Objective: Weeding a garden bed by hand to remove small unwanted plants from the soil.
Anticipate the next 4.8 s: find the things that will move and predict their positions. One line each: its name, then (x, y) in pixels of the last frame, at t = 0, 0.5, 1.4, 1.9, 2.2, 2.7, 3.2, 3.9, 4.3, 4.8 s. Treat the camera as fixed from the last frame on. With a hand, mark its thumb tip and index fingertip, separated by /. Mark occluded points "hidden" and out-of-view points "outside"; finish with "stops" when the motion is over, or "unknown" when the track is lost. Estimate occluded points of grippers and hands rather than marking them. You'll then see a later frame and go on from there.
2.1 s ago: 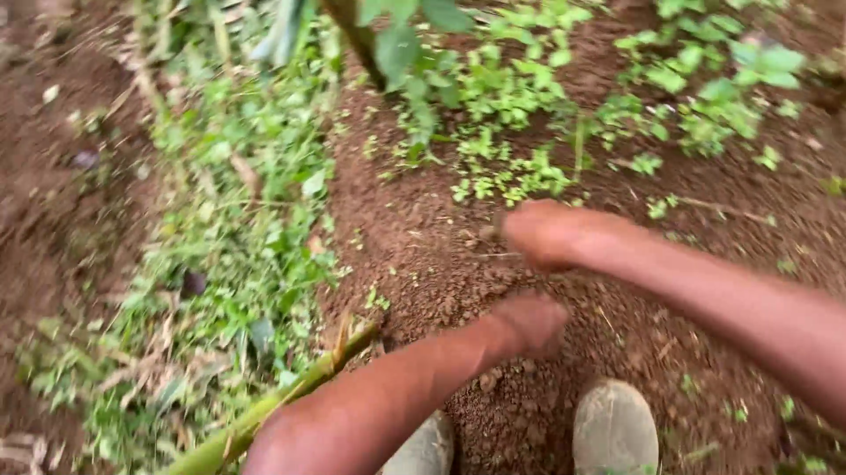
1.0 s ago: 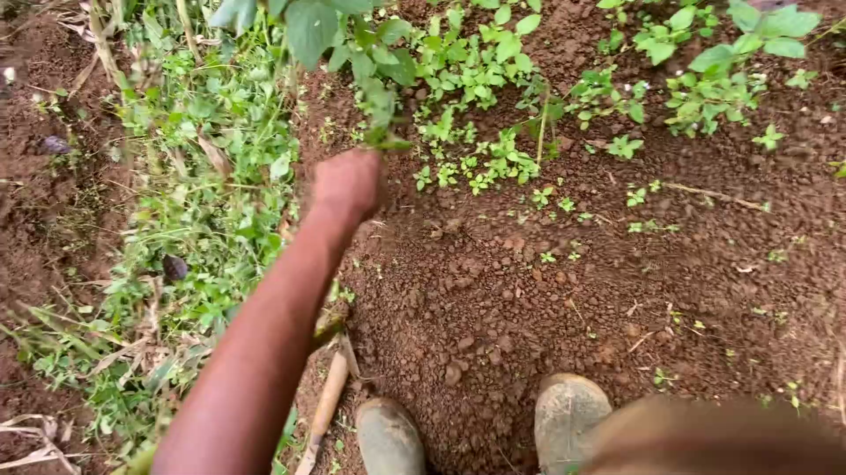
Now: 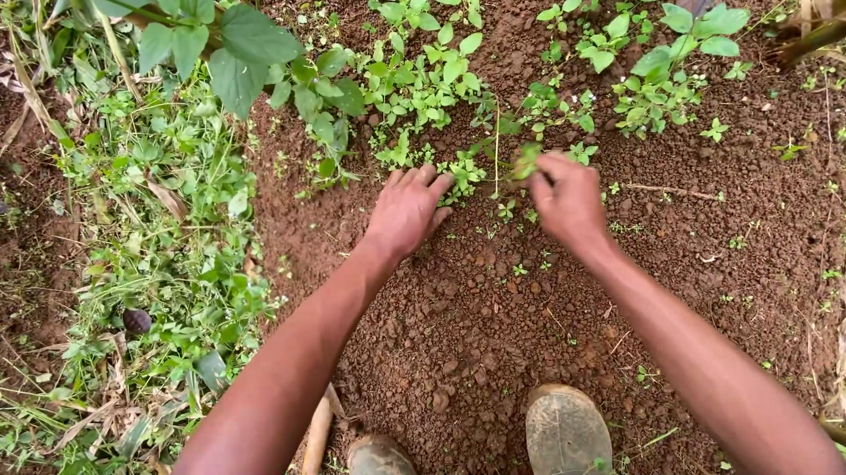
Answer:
small light-green weed tuft: (527, 161) (554, 166) (518, 195) (499, 211) (514, 179) (469, 176) (501, 193) (500, 199) (509, 224) hidden
bunch of tiny weed seedlings: (460, 175) (474, 178) (450, 197) (458, 204) (430, 183) (413, 195) (415, 195) (386, 149) (462, 270) hidden
left hand: (443, 211)/(448, 182) (448, 192)/(470, 179) (419, 211)/(441, 196) (433, 210)/(448, 204) (413, 202)/(426, 201) (386, 215)/(398, 204) (395, 222)/(407, 188) (373, 174)/(383, 164) (436, 273)/(446, 268) (407, 244)/(417, 248)
right hand: (533, 177)/(517, 174) (556, 179)/(546, 194) (522, 219)/(513, 203) (512, 220)/(499, 212) (519, 194)/(507, 187) (479, 187)/(471, 178) (495, 196)/(492, 194) (496, 203)/(494, 201) (516, 234)/(510, 217) (438, 206)/(414, 173)

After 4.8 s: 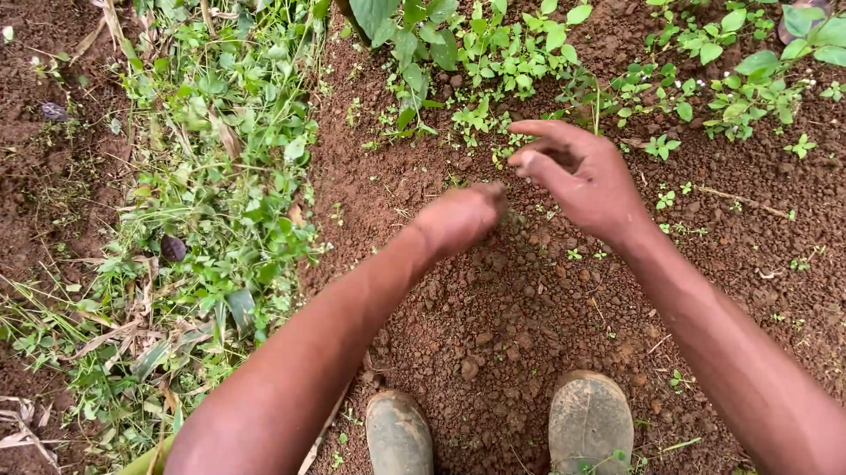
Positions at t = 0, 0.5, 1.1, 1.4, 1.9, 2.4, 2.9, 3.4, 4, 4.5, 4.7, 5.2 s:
small green weed sprig: hidden (541, 131) (541, 131) (541, 131) (556, 131) (541, 132) (527, 135) (542, 134) (526, 136) (489, 194) hidden hidden
left hand: (473, 209)/(479, 215) (417, 199)/(398, 176) (458, 174)/(449, 182) (460, 167)/(463, 174) (475, 156)/(491, 155) (496, 144)/(502, 152) (500, 166)/(496, 149) (490, 159)/(496, 152) (455, 147)/(460, 141) (478, 249)/(490, 247) (476, 243)/(488, 246) (303, 170)/(279, 169)
right hand: (535, 163)/(516, 127) (556, 199)/(541, 190) (588, 197)/(580, 191) (556, 167)/(553, 138) (567, 132)/(559, 131) (556, 142)/(552, 142) (532, 146)/(533, 135) (545, 140)/(540, 136) (531, 142)/(526, 133) (520, 216)/(512, 193) (487, 168)/(457, 132) (545, 161)/(526, 154)

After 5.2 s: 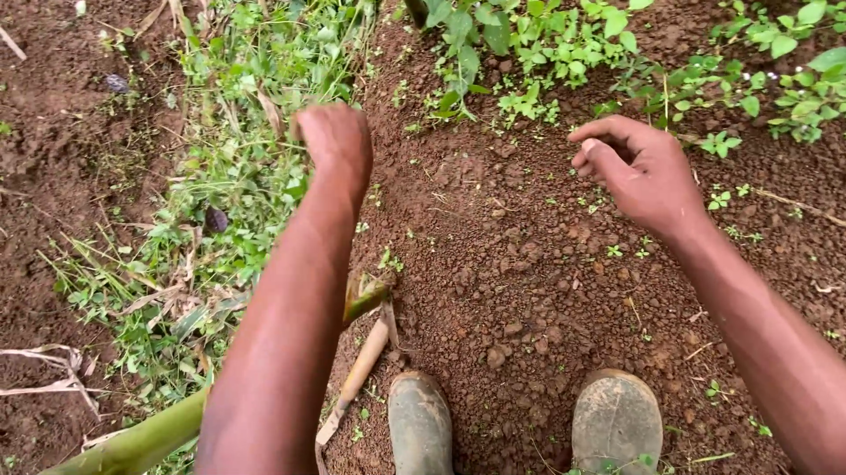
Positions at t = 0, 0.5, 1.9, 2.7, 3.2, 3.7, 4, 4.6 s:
left hand: (345, 146)/(322, 143) (379, 203)/(373, 204) (385, 274)/(377, 267) (291, 115)/(271, 102) (547, 135)/(549, 113) (643, 200)/(628, 184) (662, 199)/(632, 181) (648, 199)/(630, 198)
right hand: (594, 145)/(574, 138) (593, 162)/(575, 156) (613, 170)/(596, 165) (627, 150)/(614, 150) (774, 169)/(767, 167) (726, 155)/(717, 138) (748, 141)/(733, 127) (755, 202)/(747, 195)

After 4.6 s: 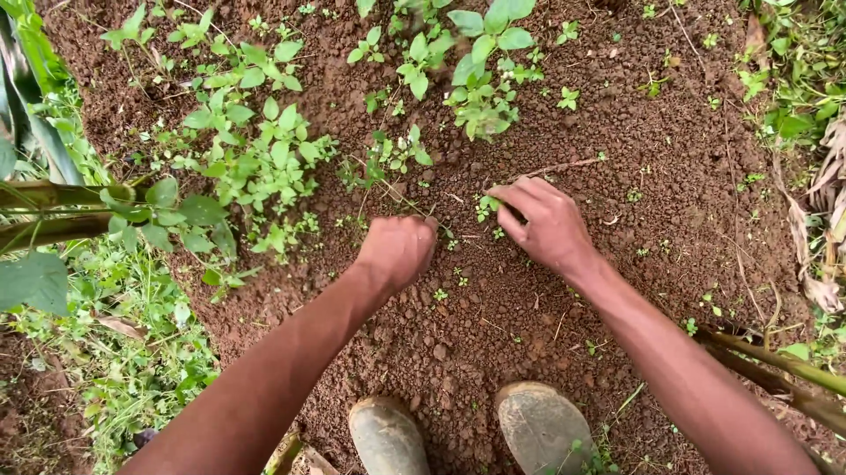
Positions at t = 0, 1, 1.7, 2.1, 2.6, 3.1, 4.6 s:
weed bunch with tiny white flowers: (399, 152) (397, 153) (399, 172) (498, 112) (475, 109) (566, 143) hidden
left hand: (426, 247)/(418, 249) (357, 307)/(363, 296) (381, 283)/(394, 280) (374, 315)/(391, 306) (375, 324)/(393, 320) (381, 325)/(401, 317) (396, 288)/(401, 291)
right hand: (498, 205)/(493, 197) (433, 173)/(422, 165) (432, 189)/(415, 183) (527, 143)/(514, 133) (490, 165)/(477, 159) (556, 179)/(539, 188) (519, 83)/(533, 63)

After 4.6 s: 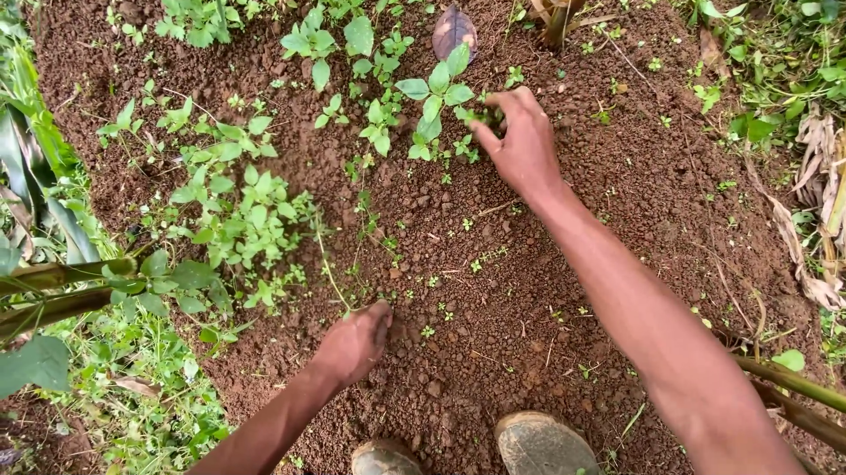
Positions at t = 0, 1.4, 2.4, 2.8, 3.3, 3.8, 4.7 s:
small leafy weed seedlings: (465, 132) (496, 126) (460, 152) (483, 124) (438, 156) (504, 119) (427, 188)
right hand: (474, 124)/(486, 104) (499, 133)/(486, 129) (464, 155)/(458, 153) (475, 129)/(466, 125) (453, 162)/(442, 157) (523, 128)/(511, 122) (445, 210)/(437, 206)

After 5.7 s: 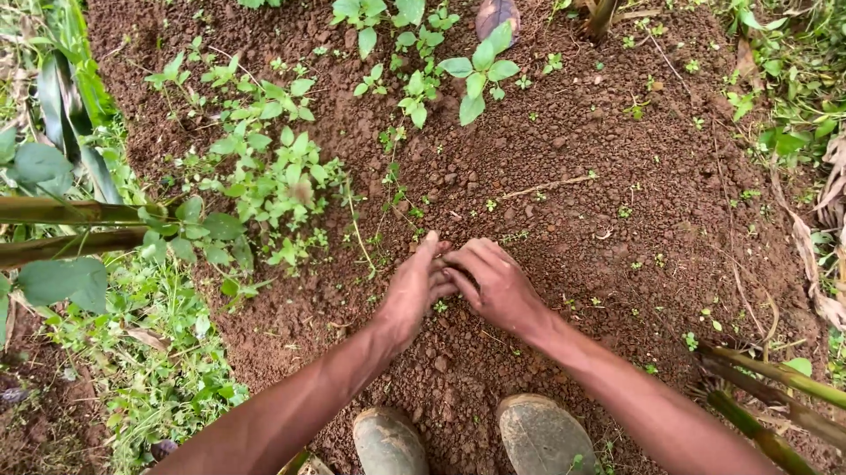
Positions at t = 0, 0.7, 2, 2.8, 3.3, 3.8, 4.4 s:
broad-leaved weed: (478, 70) (478, 70) (498, 52) (333, 221) (333, 262) (335, 235) (330, 252)
small weed with pointed leaves: (415, 98) (415, 98) (415, 98) (415, 98) (433, 88) (345, 236) (332, 257)
left hand: (432, 231)/(454, 247) (449, 277)/(452, 264) (327, 284)/(336, 280) (341, 242)/(362, 237) (331, 278)/(350, 298) (351, 263)/(356, 247) (333, 271)/(348, 273)
right hand: (451, 273)/(446, 261) (514, 244)/(507, 246) (507, 87)/(497, 82) (412, 194)/(403, 174) (444, 108)/(432, 94) (374, 262)/(368, 263) (409, 126)/(438, 61)

